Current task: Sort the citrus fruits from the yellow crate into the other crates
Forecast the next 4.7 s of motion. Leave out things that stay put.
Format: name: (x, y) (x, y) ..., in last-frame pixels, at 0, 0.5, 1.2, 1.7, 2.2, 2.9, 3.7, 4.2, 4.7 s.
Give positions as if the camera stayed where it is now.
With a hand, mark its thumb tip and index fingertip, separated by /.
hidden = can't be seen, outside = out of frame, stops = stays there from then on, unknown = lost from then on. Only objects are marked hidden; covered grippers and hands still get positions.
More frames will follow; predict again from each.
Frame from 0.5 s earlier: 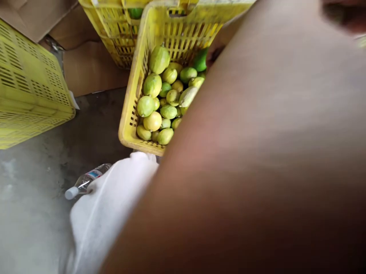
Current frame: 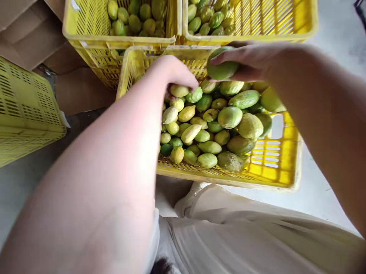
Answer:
small yellow lemon: (179, 90) (175, 71) (174, 78) (170, 71) (173, 69) (176, 62) (176, 61) (177, 55) (178, 54)
large smooth green citrus: (222, 65) (210, 83) (215, 76) (216, 75) (212, 71) (216, 61) (220, 62) (210, 65) (213, 67)
left hand: (193, 98)/(192, 88) (193, 69)/(185, 70) (187, 71)/(184, 64) (185, 60)/(178, 61) (182, 51)/(179, 55) (183, 31)/(183, 51) (187, 42)/(183, 45) (189, 31)/(182, 40) (183, 29)/(185, 41)
right hand: (213, 63)/(213, 53) (205, 70)/(212, 68) (210, 60)/(215, 65) (219, 52)/(215, 65) (209, 53)/(215, 58) (225, 37)/(212, 54) (236, 11)/(220, 46) (216, 34)/(214, 51) (222, 39)/(218, 52)

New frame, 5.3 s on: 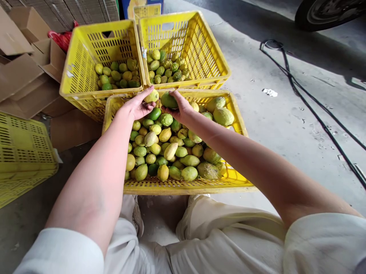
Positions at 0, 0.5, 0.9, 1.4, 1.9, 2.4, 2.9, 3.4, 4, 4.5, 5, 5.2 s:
small yellow lemon: (152, 96) (146, 99) (150, 96) (145, 102) (150, 95) (141, 135) (143, 142) (143, 140) (146, 139) (147, 142) stops
large smooth green citrus: (169, 101) (170, 105) (171, 110) (173, 114) (176, 119) (180, 128) (176, 134) (174, 137) (173, 134) (179, 140) (175, 137) (174, 135)
left hand: (156, 81)/(152, 91) (147, 84)/(151, 90) (153, 80)/(153, 91) (151, 90)/(150, 92) (148, 86)/(150, 87) (134, 127)/(139, 125) (136, 138)/(140, 134) (135, 136)/(148, 132) (141, 131)/(147, 134) (138, 133)/(145, 135) (142, 133)/(148, 140) (140, 135)/(146, 137)
right hand: (168, 89)/(173, 95) (171, 89)/(170, 94) (174, 96)/(172, 100) unknown

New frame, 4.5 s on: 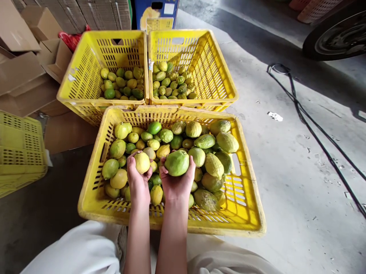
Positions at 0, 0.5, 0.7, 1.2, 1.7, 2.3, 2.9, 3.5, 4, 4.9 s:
small yellow lemon: (141, 162) (144, 164) (143, 163) (147, 164) (145, 155) (145, 157) (140, 165) (145, 162) (143, 159) (138, 168)
left hand: (133, 152)/(141, 153) (136, 153)/(142, 159) (135, 153)/(141, 155) (148, 159)/(142, 157) (138, 150)/(141, 152) (140, 153)/(142, 149) (130, 156)/(139, 156) (138, 152)/(141, 155) (138, 153)/(138, 149) (133, 154)/(133, 155)
right hand: (189, 153)/(177, 153) (183, 150)/(168, 151) (175, 150)/(174, 152) (190, 149)/(170, 151) (182, 149)/(177, 152) (182, 151)/(175, 152) (187, 151)/(177, 151) (185, 152)/(175, 150) (184, 149)/(172, 150) (184, 152)/(179, 151)

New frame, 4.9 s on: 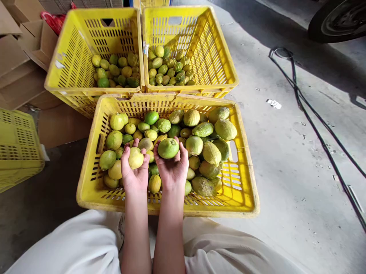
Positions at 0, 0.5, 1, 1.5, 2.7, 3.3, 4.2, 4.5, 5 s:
small yellow lemon: (135, 158) (134, 159) (134, 157) (134, 156) (139, 156) (140, 156) (140, 152) (140, 152) (141, 156)
large smooth green citrus: (168, 148) (176, 150) (171, 149) (174, 150) (171, 153) (174, 149) (173, 150) stops
left hand: (129, 144)/(130, 145) (128, 148)/(130, 148) (125, 148)/(133, 145) (125, 146)/(137, 146) (130, 141)/(139, 147) (138, 144)/(138, 145) (130, 146)/(137, 141) (130, 147)/(137, 143) (130, 143)/(139, 146)
right hand: (181, 140)/(176, 139) (189, 142)/(183, 139) (182, 140)/(173, 137) (186, 139)/(173, 139) (180, 140)/(171, 136) (184, 140)/(172, 138) (184, 141)/(176, 139) (180, 138)/(173, 139) (182, 136)/(170, 138)

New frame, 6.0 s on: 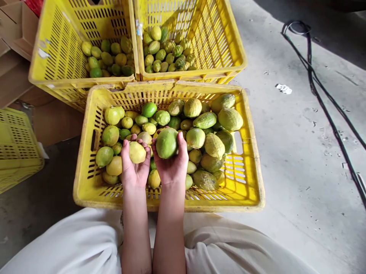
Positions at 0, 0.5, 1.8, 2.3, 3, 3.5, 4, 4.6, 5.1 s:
small yellow lemon: (137, 152) (136, 152) (131, 156) (130, 156) outside hidden hidden hidden hidden
large smooth green citrus: (167, 143) (167, 144) (176, 148) (118, 38) (110, 32) stops
pale yellow-green citrus: (145, 139) (145, 139) (145, 139) (145, 139) (145, 139) (145, 139) (147, 140) (116, 140) (119, 147)
mottled green and yellow citrus: (195, 138) (195, 138) (195, 138) (195, 138) (195, 138) (195, 138) (195, 138) (192, 137) (177, 119)
left hand: (127, 135)/(132, 137) (127, 138)/(131, 138) (127, 146)/(128, 146) (126, 147)/(126, 147) outside (131, 107)/(130, 99) (155, 143)/(148, 135) (118, 126)/(116, 129) (108, 130)/(116, 135)
right hand: (178, 130)/(171, 129) (180, 132)/(173, 128) (180, 140)/(179, 139) (137, 22)/(105, 3) (188, 117)/(189, 122) (189, 119)/(192, 120) (214, 105)/(210, 110) (188, 141)/(192, 128) (194, 119)/(183, 103)

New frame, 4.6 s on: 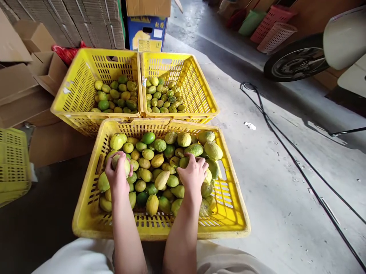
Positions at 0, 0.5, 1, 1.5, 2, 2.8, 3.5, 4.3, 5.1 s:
pale yellow-green citrus: (121, 164) (124, 172) (133, 171) (137, 160) (135, 167) (131, 165) (131, 165) (131, 168) (132, 163)
mottled green and yellow citrus: (186, 164) (177, 153) (175, 166) (172, 161) (168, 161) (172, 160) (169, 162) stops
left hand: (125, 152)/(123, 155) (119, 156)/(125, 161) (128, 161)/(136, 153) (131, 161)/(130, 148) (125, 159)/(134, 150) (127, 159)/(129, 156) (113, 158)/(129, 157) (121, 163)/(130, 158) (123, 159)/(129, 153)
right hand: (183, 167)/(185, 156) (189, 154)/(180, 140) (183, 154)/(173, 153) (179, 152)/(174, 154) (169, 154)/(170, 150) (181, 152)/(166, 154) (179, 152)/(172, 151) (178, 151)/(169, 152) (178, 154)/(170, 153)

